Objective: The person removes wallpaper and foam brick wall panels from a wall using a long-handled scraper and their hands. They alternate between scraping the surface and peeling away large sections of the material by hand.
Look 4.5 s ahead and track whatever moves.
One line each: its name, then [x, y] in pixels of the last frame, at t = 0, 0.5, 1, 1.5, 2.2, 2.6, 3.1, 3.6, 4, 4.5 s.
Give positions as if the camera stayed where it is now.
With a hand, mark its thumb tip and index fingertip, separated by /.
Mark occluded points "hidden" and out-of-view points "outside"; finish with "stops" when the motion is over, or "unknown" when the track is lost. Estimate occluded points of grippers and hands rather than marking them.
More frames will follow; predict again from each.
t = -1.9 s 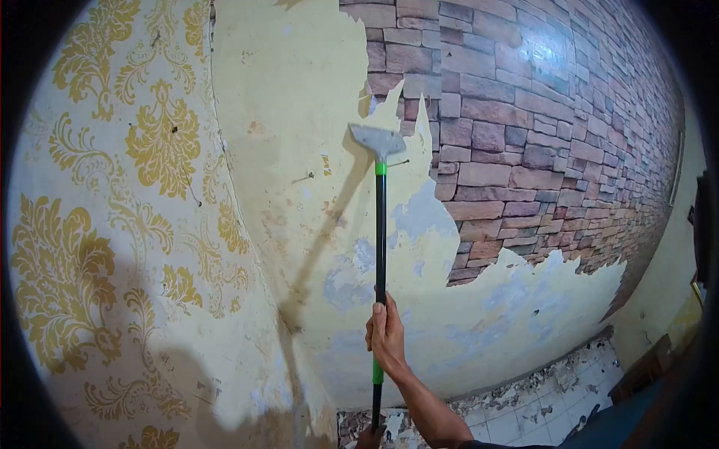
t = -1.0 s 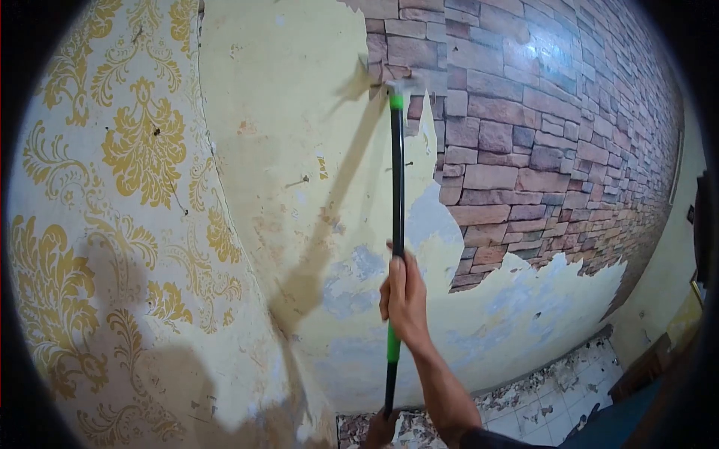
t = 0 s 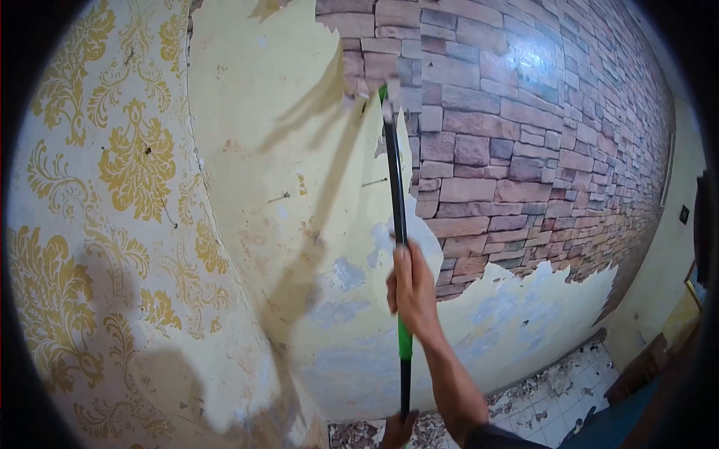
long-handled scraper with black and green pole: [400, 230] [409, 232] [419, 223] [440, 206] [496, 261] [496, 294] [520, 305] [510, 310] [506, 315] [407, 246]
wide torn piece of brick-pattern wallpaper: [365, 54] [365, 54] [365, 54] [365, 54] [366, 44] [339, 25] [361, 23] [320, 10] [322, 232] hidden
left hand: [414, 414]/[410, 427] [425, 411]/[422, 422] [435, 407]/[431, 418] [436, 390]/[417, 381] [403, 29]/outside outside [341, 6]/[337, 10] outside [321, 205]/[286, 176] [393, 402]/[390, 381]
right hand: [401, 249]/[391, 242] [411, 251]/[403, 244] [424, 242]/[413, 237] [440, 202]/[426, 201] [497, 296]/[483, 286] [494, 340]/[482, 328] [508, 358]/[503, 344] [499, 359]/[493, 346] [496, 367]/[491, 352] [415, 278]/[399, 266]

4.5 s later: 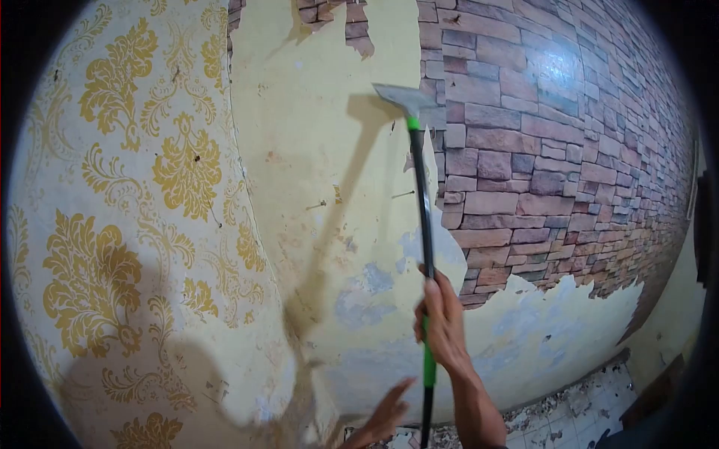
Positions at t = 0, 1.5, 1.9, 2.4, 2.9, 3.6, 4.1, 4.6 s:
long-handled scraper with black and green pole: [428, 253] [418, 232] [416, 211] [409, 192] [404, 198] [402, 142] [420, 250] [433, 308]
left hand: [407, 402]/[407, 382] [414, 412]/[421, 423] [422, 391]/[429, 404] [426, 378]/[433, 396] [422, 385]/[430, 402] [425, 317]/[438, 342] [404, 418]/[414, 420] [404, 447]/outside
right hand: [432, 282]/[421, 271] [409, 245]/[405, 246] [407, 203]/[405, 205] [400, 173]/[396, 182] [390, 183]/[389, 190] [381, 83]/[381, 100] [421, 260]/[406, 253] [428, 336]/[421, 327]

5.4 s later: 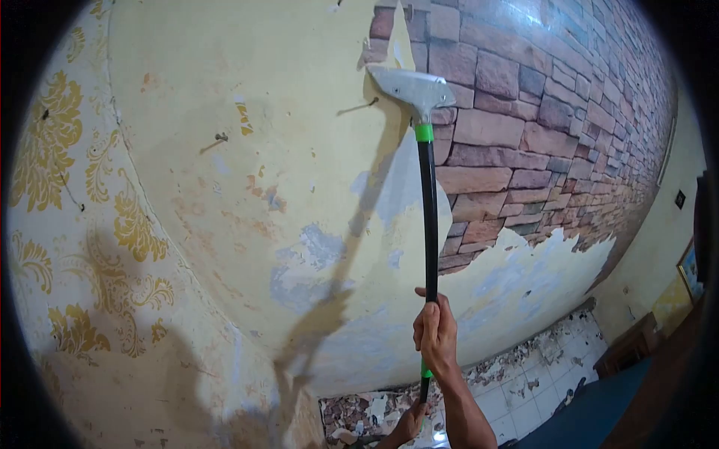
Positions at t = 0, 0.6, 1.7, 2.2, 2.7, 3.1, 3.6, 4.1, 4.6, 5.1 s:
long-handled scraper with black and green pole: [431, 247] [429, 230] [443, 199] [455, 162] [467, 167] [474, 160] [487, 310] [500, 233] [493, 218] [499, 218]
left hand: [423, 405]/[429, 407] [429, 395]/[435, 397] [434, 384]/[435, 393] [447, 370]/[450, 381] [458, 385]/[461, 393] [465, 372]/[464, 367] [369, 146]/[351, 130] [376, 419]/[369, 410] [359, 435]/[349, 424] [368, 438]/[353, 423]
right hand: [429, 302]/[419, 291] [432, 286]/[420, 278] [450, 247]/[431, 248] [476, 177]/[450, 187] [493, 183]/[464, 197] [502, 161]/[472, 174] [492, 350]/[477, 344] [513, 260]/[503, 263] [509, 246]/[501, 249] [511, 246]/[501, 254]

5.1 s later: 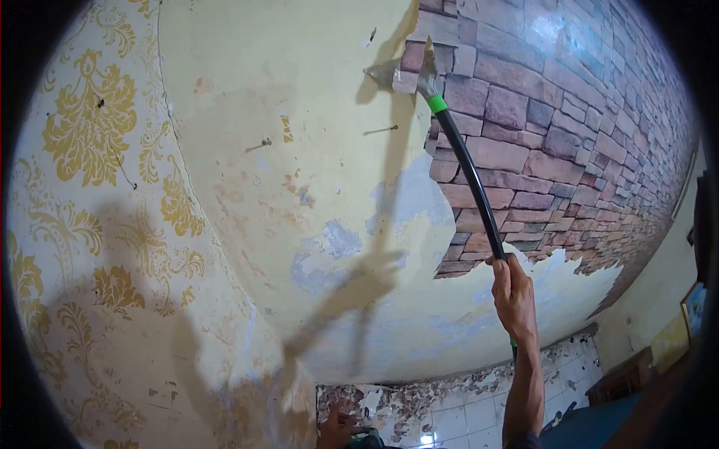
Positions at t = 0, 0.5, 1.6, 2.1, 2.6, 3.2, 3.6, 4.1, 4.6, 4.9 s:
long-handled scraper with black and green pole: [492, 233] [489, 232] [373, 282] [379, 276] [382, 264] [384, 263] [387, 248] [395, 256] [431, 390] [447, 405]
left hand: [357, 418]/[345, 403] [360, 421]/[345, 406] [398, 394]/[387, 384] [379, 411]/[384, 414] [381, 399]/[389, 396] [387, 402]/[391, 405] [392, 398]/[393, 398] [393, 393]/[396, 396] [361, 404]/[356, 389] [370, 260]/[359, 226]
right hand: [499, 258]/[492, 264] [495, 257]/[485, 260] [376, 325]/[376, 333] [357, 334]/[359, 342] [358, 323]/[362, 332] [361, 316]/[361, 326] [361, 310]/[363, 320] [367, 300]/[367, 313] [432, 407]/[436, 412] [443, 422]/[441, 428]

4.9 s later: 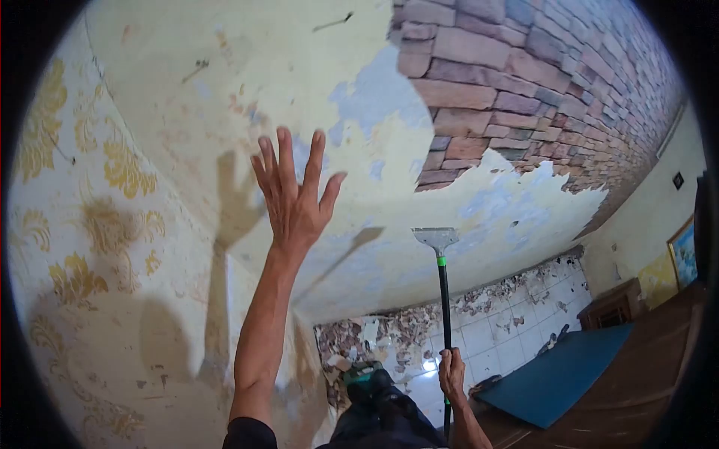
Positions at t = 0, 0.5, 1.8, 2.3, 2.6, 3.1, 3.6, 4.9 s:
long-handled scraper with black and green pole: [447, 332] [473, 288] hidden hidden hidden [555, 348] [556, 337] [548, 289]
narrow torn strip of brick-pattern wallpaper: outside outside hidden hidden hidden hidden hidden [371, 437]
left hand: [339, 174]/[319, 133] [403, 202]/[395, 178] unknown
right hand: [446, 351]/[444, 357] [466, 318]/[457, 320] unknown

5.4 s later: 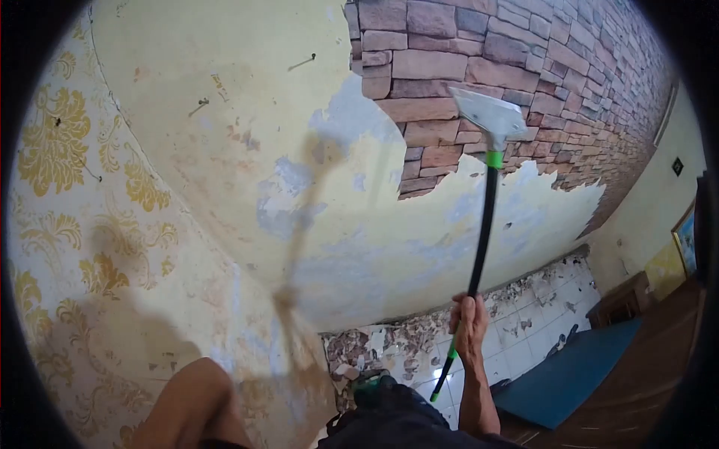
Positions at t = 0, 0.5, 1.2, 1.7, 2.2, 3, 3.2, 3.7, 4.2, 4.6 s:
long-handled scraper with black and green pole: [477, 267] [377, 243] [395, 229] [405, 215] [404, 214] [406, 176] [406, 191] [407, 145] [423, 147] [438, 120]
right hand: [462, 296]/[448, 299] [378, 274]/[367, 284] [364, 258]/[356, 266] [375, 244]/[367, 257] [381, 248]/[374, 263] [388, 204]/[379, 223] [390, 206]/[384, 226] [391, 166]/[385, 192] [412, 159]/[398, 192] [435, 126]/[417, 160]

